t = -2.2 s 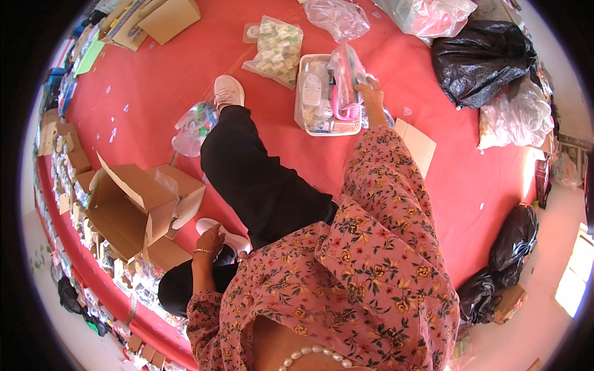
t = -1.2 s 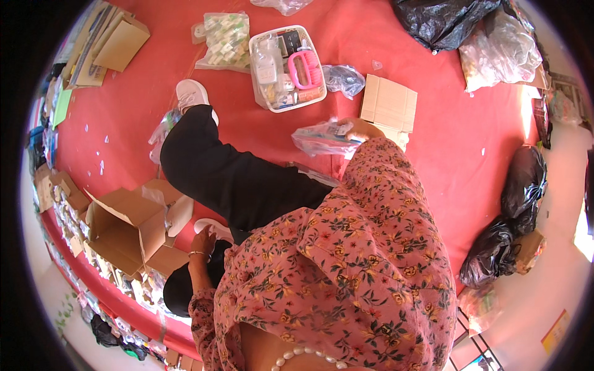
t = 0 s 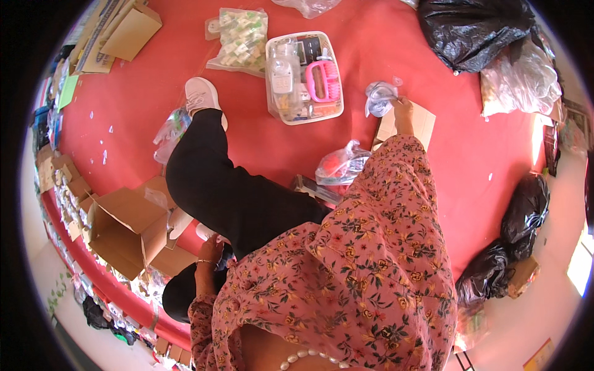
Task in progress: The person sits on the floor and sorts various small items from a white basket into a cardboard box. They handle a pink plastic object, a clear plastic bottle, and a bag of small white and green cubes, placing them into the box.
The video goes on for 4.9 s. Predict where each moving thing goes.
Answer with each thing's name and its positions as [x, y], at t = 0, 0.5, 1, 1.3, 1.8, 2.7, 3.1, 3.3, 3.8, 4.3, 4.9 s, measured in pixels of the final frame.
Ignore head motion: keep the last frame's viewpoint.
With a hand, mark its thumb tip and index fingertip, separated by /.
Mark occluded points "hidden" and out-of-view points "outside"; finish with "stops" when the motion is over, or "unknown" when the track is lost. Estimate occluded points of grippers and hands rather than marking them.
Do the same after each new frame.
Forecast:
small clear bag of dark items: [381, 98] [365, 86] [303, 57] [302, 58] [302, 55] [310, 57] stops
white plastic basket of assorted items: [304, 78] [304, 78] [304, 78] [304, 78] [304, 78] [304, 78] [304, 78] [304, 78] [308, 78] [308, 78] [346, 85]
left hand: [222, 244]/[218, 235] [223, 236]/[220, 227] [223, 239]/[220, 231] [224, 237]/[223, 229] [224, 236]/[222, 227] [224, 234]/[221, 225] [225, 236]/[221, 227] [225, 236]/[221, 227] [224, 242]/[220, 233] [225, 246]/[221, 237] [239, 232]/[236, 228]
right hand: [392, 101]/[394, 100] [386, 78]/[380, 72] [317, 44]/[319, 43] [304, 59]/[312, 54] [302, 61]/[315, 48] [272, 107]/[272, 92] [272, 104]/[276, 93] [275, 109]/[279, 100] [319, 110]/[317, 109] [326, 110]/[328, 107] [363, 106]/[359, 104]

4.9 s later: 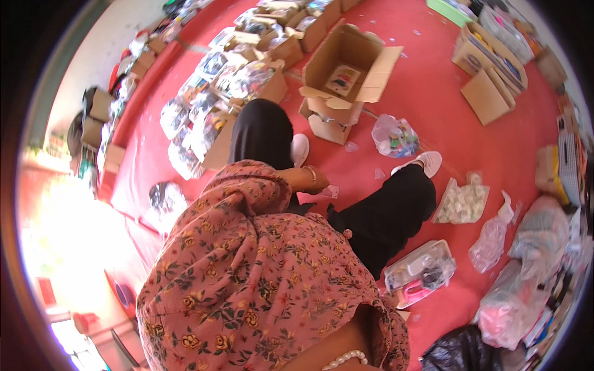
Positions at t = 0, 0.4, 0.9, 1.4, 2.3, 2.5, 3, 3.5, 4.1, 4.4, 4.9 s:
white plastic basket of assorted items: [419, 274] [419, 276] [421, 299] [436, 292] stops
large clear zip bag: [461, 202] [461, 202] [461, 202] [461, 202] [461, 202] [461, 202] [467, 196] [456, 176] [424, 159] [430, 158] [432, 152]
bunch of small white and green cubes: [462, 202] [462, 202] [462, 202] [462, 202] [462, 202] [462, 202] [472, 196] [462, 179] [421, 159] [429, 162] [431, 157]
left hand: [315, 190]/[316, 186] [307, 190]/[308, 186] [315, 177]/[318, 174] [324, 175]/[325, 172] [335, 194]/[335, 193] [334, 186]/[334, 183] [318, 188]/[323, 181] [326, 182]/[344, 173] [386, 161]/[394, 144] [403, 147]/[399, 144] [399, 136]/[396, 137]
right hand: [404, 289]/[405, 285] [386, 300]/[388, 299] [390, 296]/[389, 297] [394, 295]/[390, 291] [489, 207]/[488, 210] [465, 179]/[468, 181] [446, 181]/[448, 182] [440, 156]/[440, 158] [434, 148]/[432, 152] [450, 155]/[448, 155] [457, 148]/[454, 148]

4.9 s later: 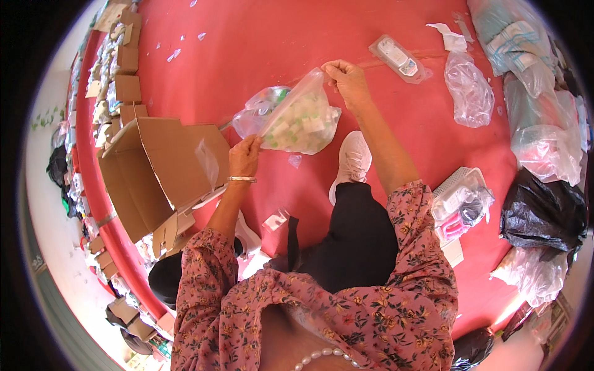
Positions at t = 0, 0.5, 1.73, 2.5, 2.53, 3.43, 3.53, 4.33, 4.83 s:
large clear zip bag: [302, 119] [305, 123] [313, 120] [311, 118] [311, 118] [327, 123] [330, 122] [316, 120] [327, 121]
bunch of small white and green cubes: [306, 126] [305, 136] [313, 122] [313, 120] [313, 120] [320, 122] stops
left hand: [260, 138]/[261, 138] [271, 150]/[270, 144] [284, 121]/[285, 126] [288, 129]/[288, 134] [289, 130]/[288, 135] [284, 142]/[281, 133] [287, 145]/[283, 139] [290, 131]/[286, 133] [288, 130]/[283, 131]
right hand: [328, 67]/[325, 70] [290, 107]/[301, 126] [293, 122]/[299, 138] [297, 126]/[297, 136] [297, 127]/[297, 137] [285, 136]/[283, 139] [286, 137]/[282, 140] [299, 135]/[300, 142] [293, 131]/[298, 140]

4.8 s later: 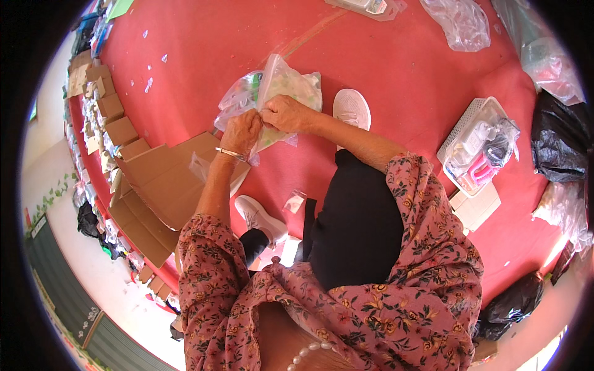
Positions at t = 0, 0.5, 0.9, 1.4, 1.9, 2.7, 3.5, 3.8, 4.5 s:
large clear zip bag: [289, 95] [277, 99] [269, 106] [263, 108] [267, 102] [327, 101] [314, 106] [313, 110] [285, 144]
bunch of small white and green cubes: [295, 93] [285, 96] [277, 105] [271, 108] [274, 104] [344, 96] [326, 103] [324, 108] [287, 145]
left hand: [260, 118]/[256, 120] [233, 110]/[231, 116] [223, 111]/[221, 117] [234, 116]/[222, 104] [261, 122]/[250, 125] [295, 121]/[301, 124] [281, 141]/[282, 143] [288, 145]/[288, 147] [275, 140]/[291, 131]
right hand: [264, 117]/[273, 123] [270, 122]/[281, 124] [309, 113]/[320, 123] [295, 113]/[305, 117] [300, 83]/[301, 95] [374, 66]/[361, 71] [331, 72]/[341, 73] [330, 82]/[336, 84] [260, 161]/[267, 159]

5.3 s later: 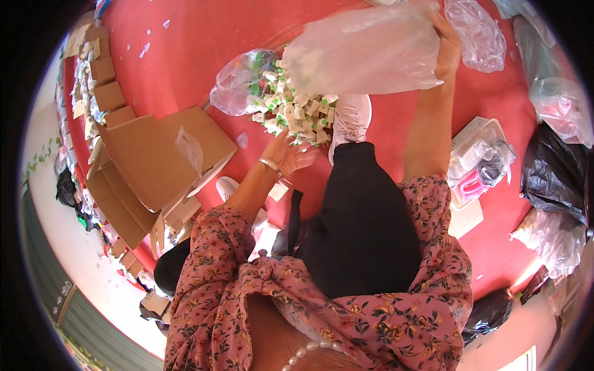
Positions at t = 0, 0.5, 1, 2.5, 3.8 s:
large clear zip bag: [362, 51] [374, 67] [386, 68] [206, 188] [220, 189]
left hand: [288, 128]/[299, 138] [244, 192]/[255, 192] [238, 212]/[250, 208] [173, 198]/[170, 188] [186, 231]/[209, 212]
right hand: [431, 13]/[420, 9] [411, 64]/[429, 51] [373, 91]/[375, 88] [235, 167]/[227, 143] [217, 189]/[231, 186]

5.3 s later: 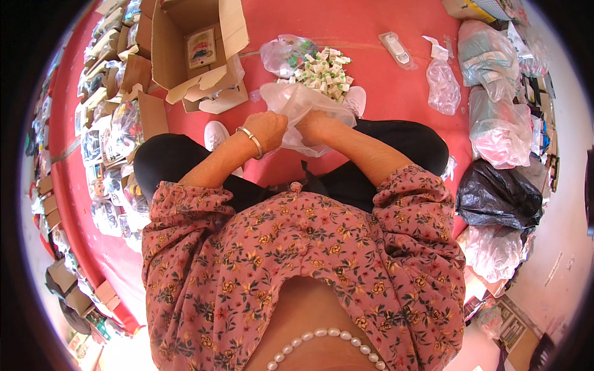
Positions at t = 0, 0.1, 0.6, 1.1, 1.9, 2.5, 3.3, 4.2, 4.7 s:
large clear zip bag: [304, 116] [306, 121] [300, 98] [283, 107] [275, 112] [269, 104] [274, 97] [285, 88] [282, 82]
left hand: [280, 128]/[276, 128] [278, 131]/[274, 132] [267, 111]/[265, 110] [258, 94]/[253, 92] [252, 108]/[251, 90] [259, 115]/[253, 100] [265, 111]/[263, 99] [281, 105]/[278, 85] [279, 100]/[272, 80]
right hand: [307, 139]/[297, 125] [311, 145]/[300, 131] [288, 117]/[286, 110] [278, 121]/[278, 118] [288, 116]/[280, 116] [286, 124]/[279, 123] [338, 76]/[324, 65] [317, 94]/[306, 92] [318, 93]/[311, 92]

